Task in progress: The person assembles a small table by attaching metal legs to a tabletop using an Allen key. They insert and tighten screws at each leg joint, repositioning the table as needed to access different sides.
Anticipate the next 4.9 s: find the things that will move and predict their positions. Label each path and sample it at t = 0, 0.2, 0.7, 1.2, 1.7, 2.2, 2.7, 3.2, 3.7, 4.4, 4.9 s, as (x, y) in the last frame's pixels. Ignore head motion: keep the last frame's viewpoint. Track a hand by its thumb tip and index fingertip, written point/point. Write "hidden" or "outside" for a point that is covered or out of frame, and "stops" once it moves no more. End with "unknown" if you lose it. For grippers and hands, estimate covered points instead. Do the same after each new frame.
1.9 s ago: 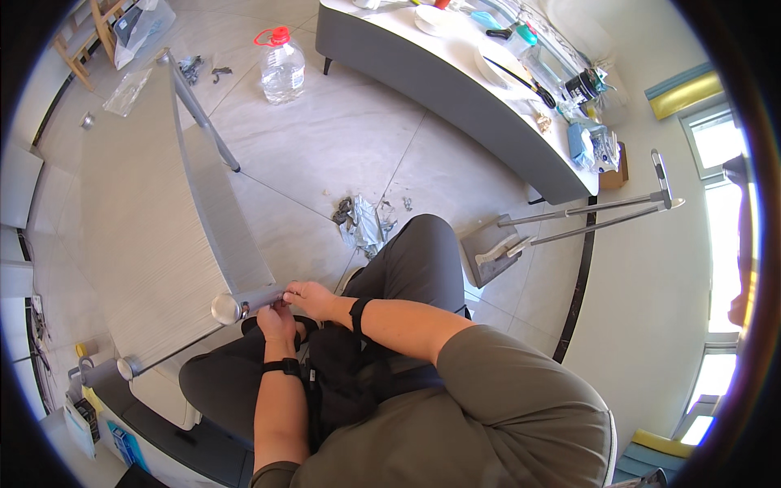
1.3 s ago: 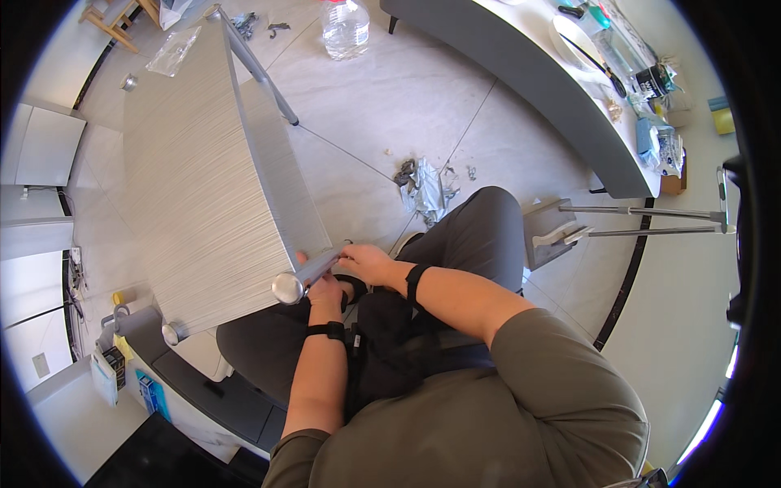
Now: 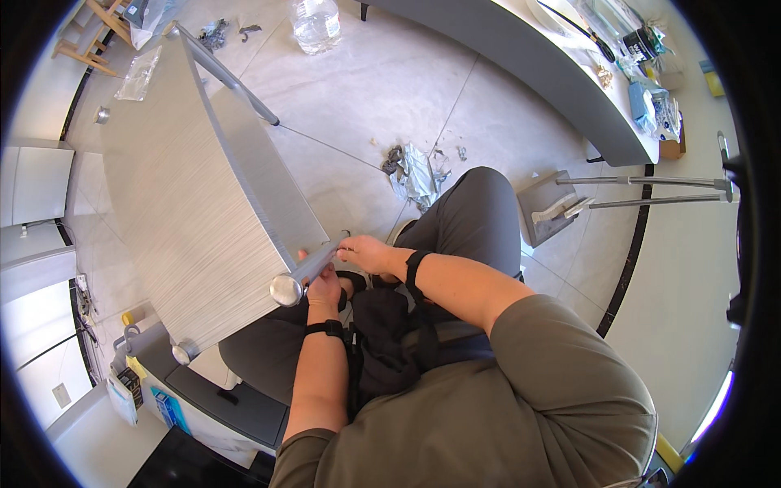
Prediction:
small grey table with metal legs: (195, 201) (196, 200) (189, 200) (178, 193) (186, 191) (191, 179) (187, 177) (181, 177) (197, 192) (197, 197) (165, 230)
left hand: (304, 253)/(308, 249) (307, 252)/(314, 250) (312, 254)/(312, 250) (301, 244)/(305, 249) (302, 231)/(309, 240) (309, 216)/(313, 228) (311, 216)/(314, 223) (322, 216)/(316, 209) (311, 229)/(322, 240) (325, 249)/(335, 257) (281, 351)/(286, 340)
right hand: (338, 255)/(341, 254) (338, 253)/(342, 253) (338, 250)/(341, 258) (328, 246)/(332, 248) (339, 227)/(342, 236) (342, 214)/(348, 213) (341, 214)/(344, 208) (338, 214)/(341, 206) (350, 236)/(359, 230) (346, 248)/(351, 240) (342, 247)/(346, 240)

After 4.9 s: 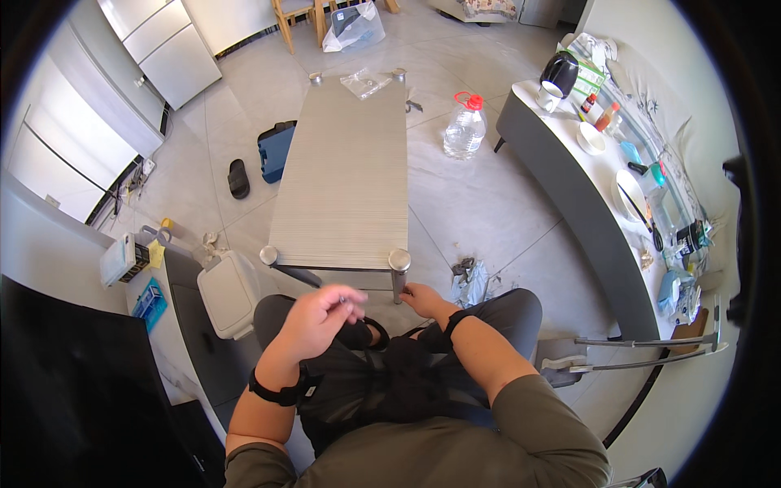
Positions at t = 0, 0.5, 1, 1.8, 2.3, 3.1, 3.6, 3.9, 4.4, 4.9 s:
small grey table with metal legs: (344, 177) (344, 177) (344, 177) (346, 199) (343, 199) (338, 197) (336, 190) (334, 181) (326, 177) (321, 177)
left hand: (348, 307)/(359, 302) (358, 238)/(362, 223) (380, 317)/(381, 314) (401, 287)/(401, 283) (399, 286)/(401, 280) (411, 300)/(404, 282) (407, 288)/(393, 268) (405, 281)/(389, 263) (394, 271)/(376, 257) (395, 262)/(371, 252)
right hand: (401, 296)/(405, 295) (399, 297)/(403, 296) (402, 297)/(407, 295) (416, 305)/(418, 297) (417, 304)/(418, 296) (415, 299)/(414, 290) (409, 290)/(422, 289) (406, 283)/(414, 277) (397, 276)/(405, 276) (395, 269)/(401, 268)

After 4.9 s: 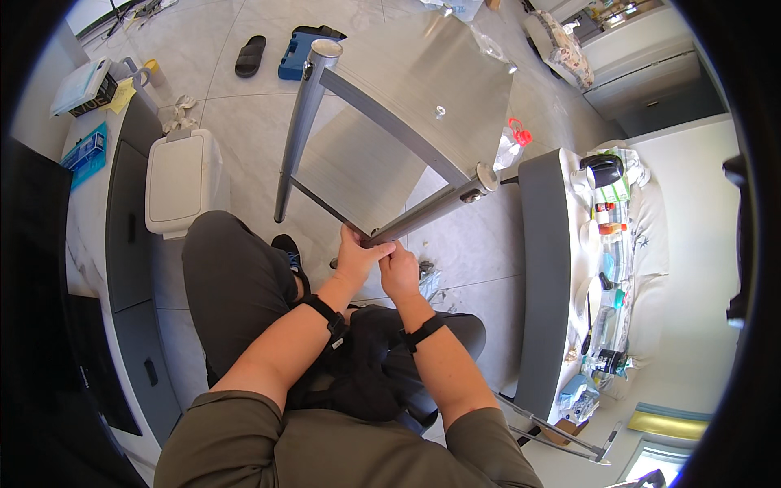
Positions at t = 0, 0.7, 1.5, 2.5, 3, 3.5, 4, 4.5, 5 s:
left hand: (390, 245)/(367, 218) (392, 241)/(367, 219) (392, 241)/(368, 219) (396, 237)/(372, 218) (396, 239)/(373, 221) (400, 238)/(375, 218) (401, 236)/(374, 218) (407, 232)/(363, 211) (409, 229)/(367, 202)
right hand: (381, 249)/(386, 251) (380, 252)/(383, 247) (385, 247)/(378, 246) (388, 245)/(387, 246) (392, 246)/(384, 246) (396, 244)/(390, 239) (398, 241)/(390, 236) stops

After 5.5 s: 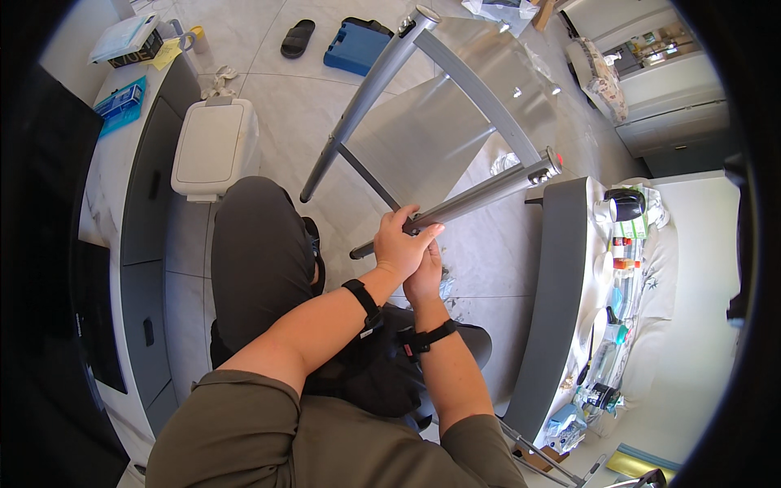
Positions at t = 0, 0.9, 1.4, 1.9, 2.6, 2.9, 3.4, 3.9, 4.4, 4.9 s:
small grey table with metal legs: (449, 120) (450, 116) (437, 120) (436, 127) (442, 115) (457, 111) (435, 122) (435, 126) (467, 129) (484, 131)
small metal Allen key: hidden hidden hidden hidden hidden hidden hidden hidden (395, 271) (410, 265)
left hand: (438, 230)/(415, 212) (441, 225)/(416, 209) (421, 237)/(400, 221) (405, 246)/(396, 228) (368, 229)/(352, 220) (370, 221)/(363, 221) (349, 225)/(354, 226) (348, 224)/(356, 235) (379, 235)/(383, 240) (398, 235)/(397, 234)
right hand: (422, 238)/(414, 226) (424, 235)/(416, 224) (411, 245)/(403, 237) (400, 249)/(390, 245) (374, 246)/(378, 231) (375, 245)/(376, 230) (364, 258)/(369, 248) (370, 266)/(367, 270) (390, 265)/(391, 271) (406, 257)/(407, 263)

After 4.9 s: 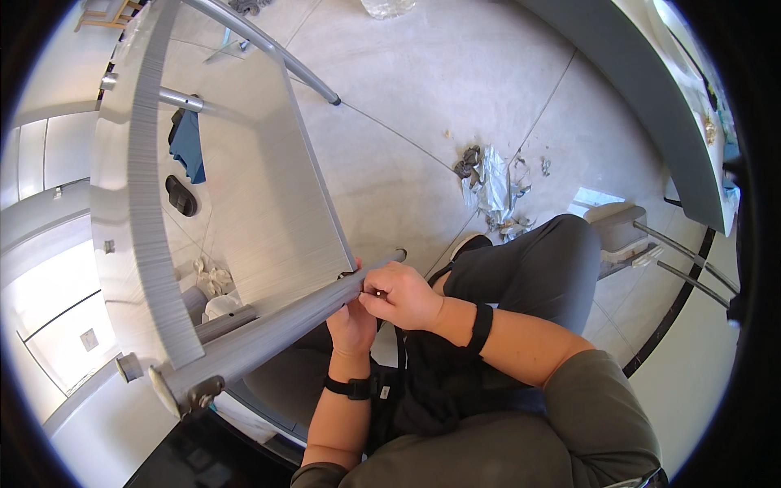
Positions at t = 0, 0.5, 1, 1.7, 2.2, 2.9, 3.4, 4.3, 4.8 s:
small grey table with metal legs: (183, 201) (170, 200) (175, 200) (198, 260) (216, 251) (201, 252) (175, 306) (190, 239) (192, 235)
small metal Allen key: (378, 294) (379, 283) hidden hidden hidden (375, 275) (373, 278) (370, 262) (376, 259)
left hand: (334, 295)/(348, 267) (359, 286)/(349, 267) (370, 279)/(360, 259) (374, 302)/(353, 268) (388, 281)/(356, 271) (338, 287)/(336, 276) (272, 356)/(246, 360) (384, 267)/(355, 250) (383, 264)/(361, 250)
right hand: (364, 298)/(375, 295) (370, 293)/(380, 285) (375, 297)/(388, 285) (379, 295)/(391, 285) (393, 288)/(391, 281) (374, 290)/(385, 281) (369, 286)/(382, 276) (366, 274)/(378, 264) (373, 271)/(382, 259)

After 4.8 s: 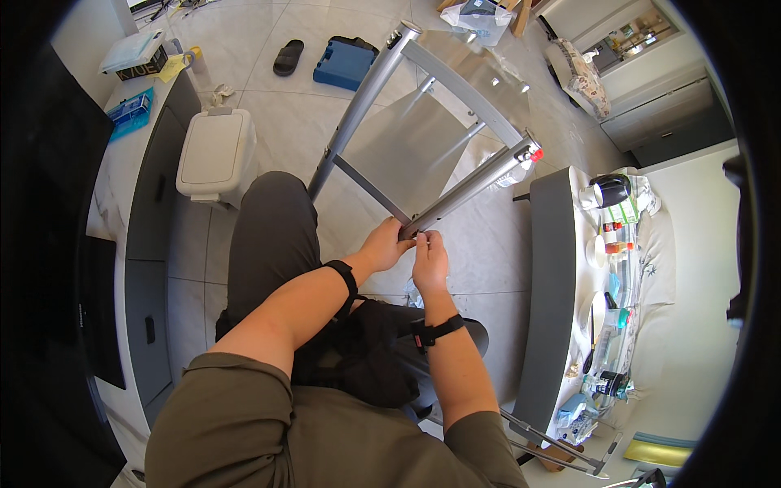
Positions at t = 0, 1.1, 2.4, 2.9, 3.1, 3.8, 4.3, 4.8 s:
small grey table with metal legs: (433, 122) (434, 119) (428, 123) (422, 119) (420, 119) (421, 114) (447, 108) (435, 138)
left hand: (412, 242)/(407, 226) (416, 239)/(411, 223) (424, 228)/(379, 214) (428, 220)/(396, 211) (424, 223)/(394, 215) (400, 235)/(385, 231) (406, 246)/(400, 244) (401, 260)/(400, 250)
right hand: (422, 236)/(421, 238) (424, 231)/(418, 232) (400, 242)/(396, 234) (394, 243)/(392, 230) (388, 245)/(392, 231) (374, 254)/(384, 249) (384, 255)/(389, 252) (383, 260)/(385, 259)

